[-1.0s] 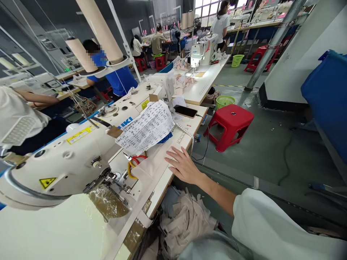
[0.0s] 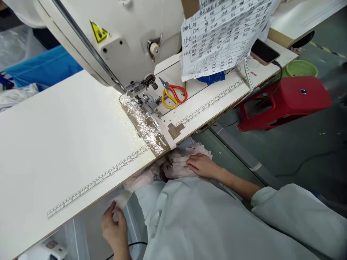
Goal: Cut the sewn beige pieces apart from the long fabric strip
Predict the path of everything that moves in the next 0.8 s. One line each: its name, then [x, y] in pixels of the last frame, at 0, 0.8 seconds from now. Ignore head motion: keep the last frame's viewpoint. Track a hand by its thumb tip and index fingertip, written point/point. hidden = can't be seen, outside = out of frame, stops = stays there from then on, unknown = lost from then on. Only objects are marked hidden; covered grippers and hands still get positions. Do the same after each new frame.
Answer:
left hand: [118, 206]/[116, 201] [180, 178]/[183, 176]
right hand: [188, 165]/[188, 167] [194, 172]/[197, 174]

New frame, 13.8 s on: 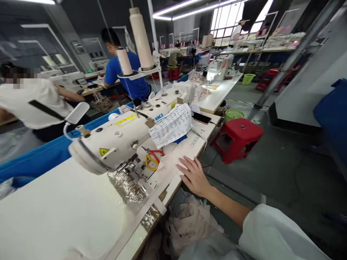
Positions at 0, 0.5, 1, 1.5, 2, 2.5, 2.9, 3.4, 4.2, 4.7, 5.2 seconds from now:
beige sewn fabric piece: [145, 207] [151, 197] [136, 221] outside hidden hidden hidden hidden hidden hidden hidden
beige sewn fabric piece: hidden hidden hidden hidden hidden hidden hidden [186, 222] outside outside [124, 204]
right hand: [181, 175]/[176, 166] [182, 162]/[178, 155] [180, 179]/[176, 168] [183, 218]/[184, 220] [193, 243]/[194, 238] [193, 225]/[191, 225] [196, 232]/[196, 233] [182, 203]/[185, 208] [171, 236]/[172, 247] [189, 223]/[195, 220] [182, 146]/[181, 144]

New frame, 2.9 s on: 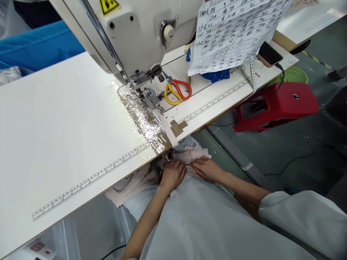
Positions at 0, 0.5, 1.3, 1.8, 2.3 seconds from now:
beige sewn fabric piece: hidden [189, 158] [187, 184] [159, 194] [140, 121]
left hand: [185, 168]/[186, 166] [182, 169]/[184, 167] [198, 194]/[184, 203] [103, 231]/[102, 233] outside
right hand: [193, 167]/[192, 167] [191, 145]/[192, 149] [189, 166]/[183, 172] [210, 163]/[212, 162] [235, 76]/[227, 77]

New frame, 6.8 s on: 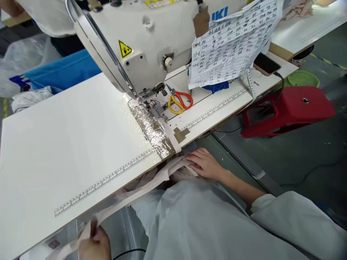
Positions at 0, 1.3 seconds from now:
right hand: [191, 162]/[187, 160] [187, 169]/[189, 171]

